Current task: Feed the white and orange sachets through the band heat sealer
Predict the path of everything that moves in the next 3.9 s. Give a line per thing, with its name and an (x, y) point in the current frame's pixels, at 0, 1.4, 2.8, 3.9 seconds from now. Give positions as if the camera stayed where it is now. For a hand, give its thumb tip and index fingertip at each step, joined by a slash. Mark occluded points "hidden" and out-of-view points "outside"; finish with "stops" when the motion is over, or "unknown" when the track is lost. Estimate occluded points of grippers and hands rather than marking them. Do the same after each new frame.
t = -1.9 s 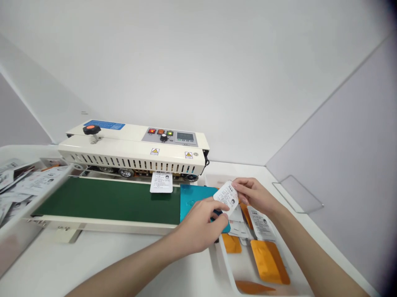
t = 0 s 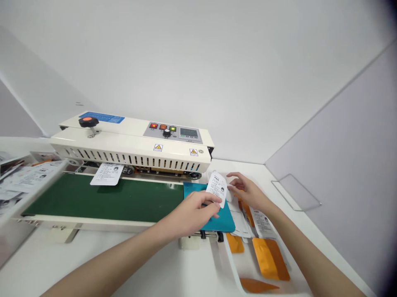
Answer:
white sachet with black print: (216, 189) (211, 186) (180, 183) (180, 183)
left hand: (220, 204)/(224, 203) (215, 195)/(218, 194) (227, 213)/(230, 205) (227, 215)/(232, 212)
right hand: (229, 186)/(227, 178) (227, 188)/(223, 187) (236, 184)/(228, 179) (233, 180)/(228, 179)

